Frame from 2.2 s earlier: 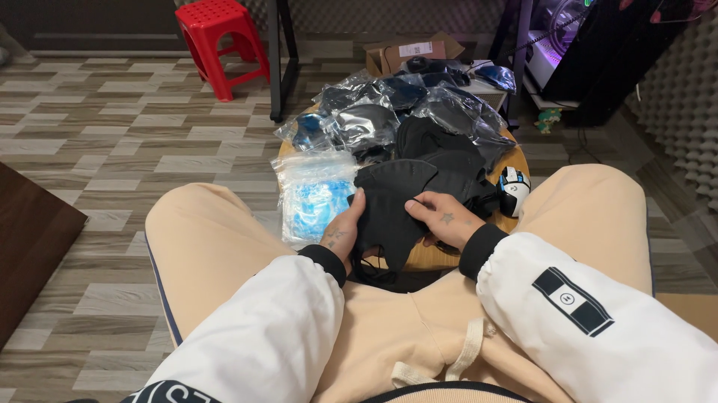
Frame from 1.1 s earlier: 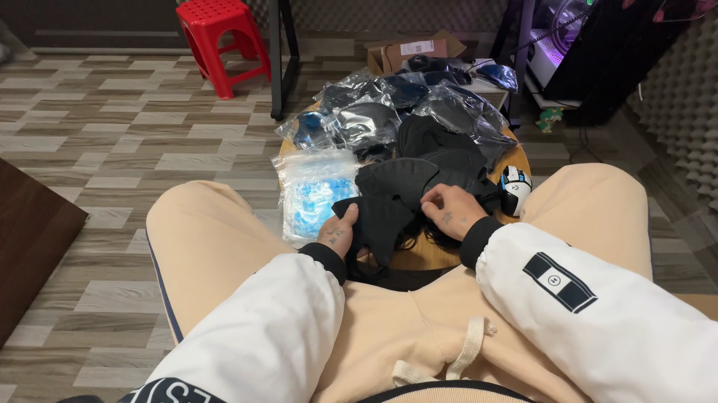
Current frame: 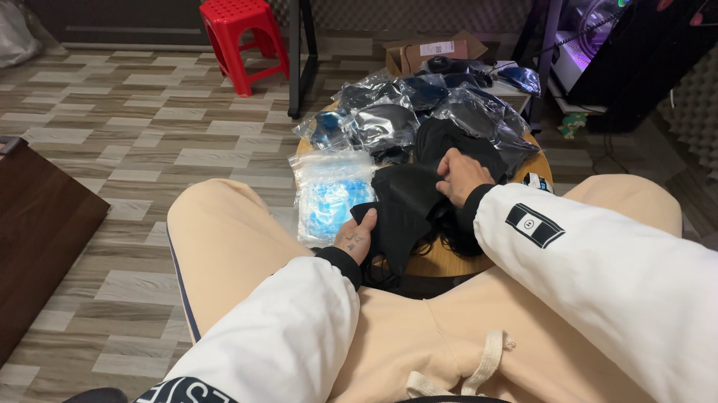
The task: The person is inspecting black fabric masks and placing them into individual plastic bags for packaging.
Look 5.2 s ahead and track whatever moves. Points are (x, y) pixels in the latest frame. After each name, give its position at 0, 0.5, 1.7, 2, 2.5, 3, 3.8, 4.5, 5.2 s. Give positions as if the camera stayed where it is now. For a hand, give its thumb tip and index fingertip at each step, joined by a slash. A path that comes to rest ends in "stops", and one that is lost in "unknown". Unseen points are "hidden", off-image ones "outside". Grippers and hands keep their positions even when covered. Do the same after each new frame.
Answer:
stack of black fabric masks: (393, 233) (389, 233) (408, 231) (408, 228) (412, 231) (391, 229) (390, 229) (386, 224) (404, 236)
black fabric mask: (411, 193) (440, 192) (415, 225) hidden hidden hidden hidden hidden hidden
black fabric mask: hidden hidden hidden hidden hidden (411, 191) (415, 198) (461, 197) (413, 228)
left hand: (378, 205)/(364, 216) (377, 206)/(364, 216) (394, 195)/(390, 210) (374, 181)/(396, 179) (398, 194)/(395, 205) (371, 203)/(360, 214) (372, 203)/(358, 214) (370, 201)/(355, 212) (401, 203)/(394, 213)
right hand: (442, 187)/(444, 175) (470, 186)/(470, 177) (431, 213)/(434, 211) (433, 210)/(427, 219) (429, 204)/(426, 211) (431, 203)/(432, 199) (454, 192)/(454, 180) (484, 182)/(480, 182) (431, 215)/(433, 209)

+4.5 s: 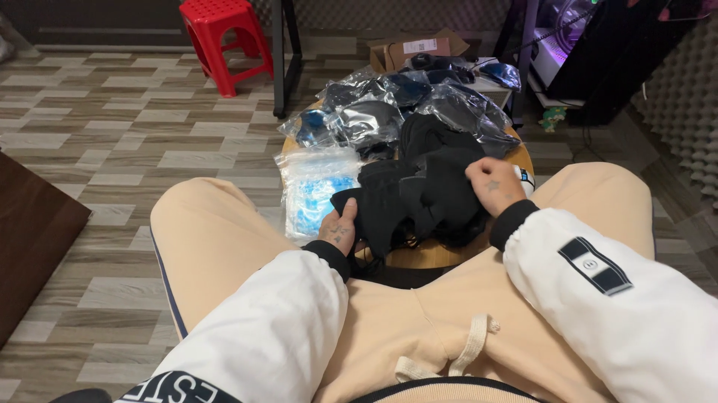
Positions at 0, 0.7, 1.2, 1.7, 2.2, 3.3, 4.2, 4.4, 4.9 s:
stack of black fabric masks: (372, 218) (391, 229) (395, 228) (394, 223) (395, 227) (380, 226) (380, 226) (392, 227) (393, 227)
black fabric mask: (445, 190) (399, 221) (397, 223) hidden hidden hidden hidden hidden hidden
black fabric mask: hidden hidden hidden hidden hidden (415, 194) (410, 218) (399, 219) (396, 222)
left hand: (356, 196)/(343, 207) (386, 196)/(380, 207) (379, 187)/(372, 206) (364, 180)/(385, 178) (384, 196)/(370, 209) (358, 197)/(343, 206) (368, 194)/(355, 203) (385, 196)/(374, 203) (374, 180)/(373, 200)
right hand: (467, 174)/(463, 174) (416, 207)/(418, 202) (416, 202)/(418, 197) (415, 203)/(409, 215) (416, 199)/(416, 208) (440, 186)/(434, 174) (419, 189)/(415, 184) (412, 193)/(414, 190) (407, 198)/(409, 195)

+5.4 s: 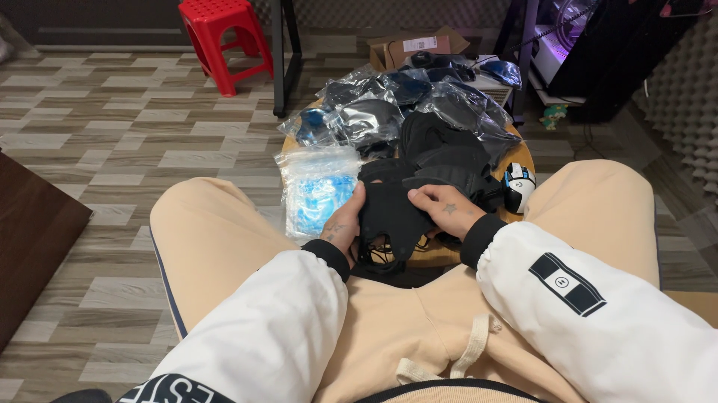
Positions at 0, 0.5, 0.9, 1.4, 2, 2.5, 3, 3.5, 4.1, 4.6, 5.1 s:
stack of black fabric masks: (393, 219) (393, 218) (385, 223) (384, 223) (380, 222) (371, 217) (388, 226) (391, 223) (391, 219) (392, 216) (381, 219)
black fabric mask: hidden hidden hidden (420, 194) (424, 199) (442, 204) (395, 220) (393, 219) hidden hidden hidden
left hand: (364, 176)/(376, 182) (364, 176)/(376, 182) (378, 193)/(363, 206) (367, 195)/(354, 205) (370, 194)/(354, 205) (361, 190)/(348, 202) (373, 194)/(366, 201) (372, 174)/(369, 197) (353, 176)/(375, 170) (357, 178)/(374, 184) (373, 195)/(357, 203)
right hand: (410, 191)/(409, 201) (411, 191)/(407, 203) (419, 190)/(422, 193) (432, 203)/(431, 193) (443, 185)/(440, 176) (447, 184)/(439, 178) (407, 198)/(410, 192) (409, 198)/(414, 196) (413, 190)/(408, 203) (412, 188)/(408, 204) (428, 192)/(429, 194)

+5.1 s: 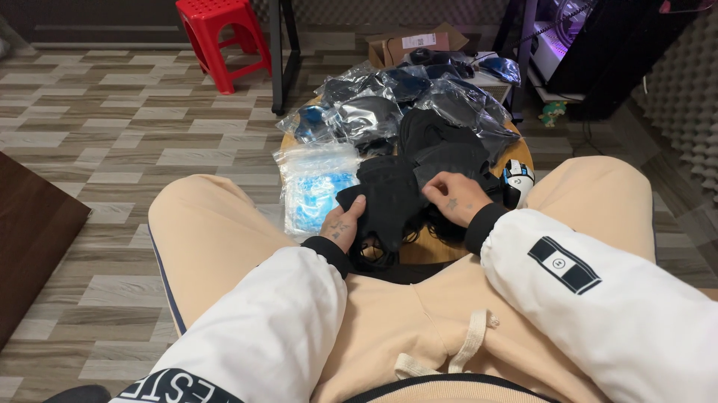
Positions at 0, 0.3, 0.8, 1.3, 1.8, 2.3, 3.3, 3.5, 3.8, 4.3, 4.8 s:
stack of black fabric masks: (381, 217) (378, 215) (378, 214) (378, 213) (374, 215) (389, 221) (389, 213) (392, 211) (406, 214) (420, 199) (422, 202)
black fabric mask: (448, 167) (448, 167) (448, 167) (448, 184) (415, 216) (395, 214) hidden hidden hidden hidden hidden
left hand: (373, 193)/(357, 202) (365, 191)/(350, 199) (366, 193)/(350, 200) (366, 192)/(349, 200) (367, 188)/(349, 196) (385, 194)/(372, 198) (351, 166)/(375, 164) (354, 169)/(378, 169) (382, 195)/(378, 193) (351, 188)/(346, 189) (303, 195)/(288, 195)
right hand: (428, 190)/(429, 192) (444, 192)/(441, 190) (454, 188)/(456, 177) (468, 166)/(466, 160) (435, 193)/(426, 193) (414, 198)/(416, 192) (413, 188)/(409, 205) (414, 189)/(413, 203) (420, 178)/(420, 189) (426, 191)/(431, 191) (431, 197)/(437, 196)

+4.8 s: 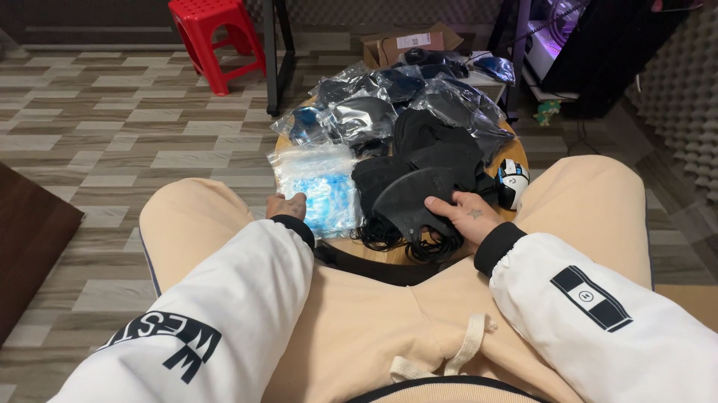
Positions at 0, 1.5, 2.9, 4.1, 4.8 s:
stack of black fabric masks: (417, 204) (441, 149) (401, 196) (377, 171) (406, 155)
clear plastic zip bag: (316, 193) (363, 202) (387, 198) (382, 170) (406, 151)
left hand: (298, 197)/(282, 197) (365, 188)/(355, 189) (407, 186)/(399, 173) (359, 167)/(348, 163) (383, 169)/(377, 169)
right hand: (425, 199)/(432, 198) (451, 149)/(453, 141) (425, 186)/(412, 174) (444, 173)/(440, 171) (442, 183)/(442, 184)

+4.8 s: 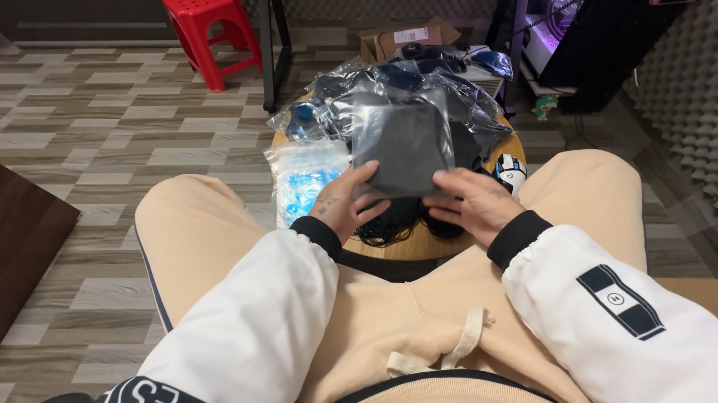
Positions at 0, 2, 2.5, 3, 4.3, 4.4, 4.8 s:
clear plastic zip bag: (402, 143) hidden hidden hidden (679, 367) stops
left hand: (379, 161)/(373, 162) (386, 222)/(379, 219) (385, 225)/(378, 221) (384, 224)/(379, 221) (376, 230)/(373, 226) stops

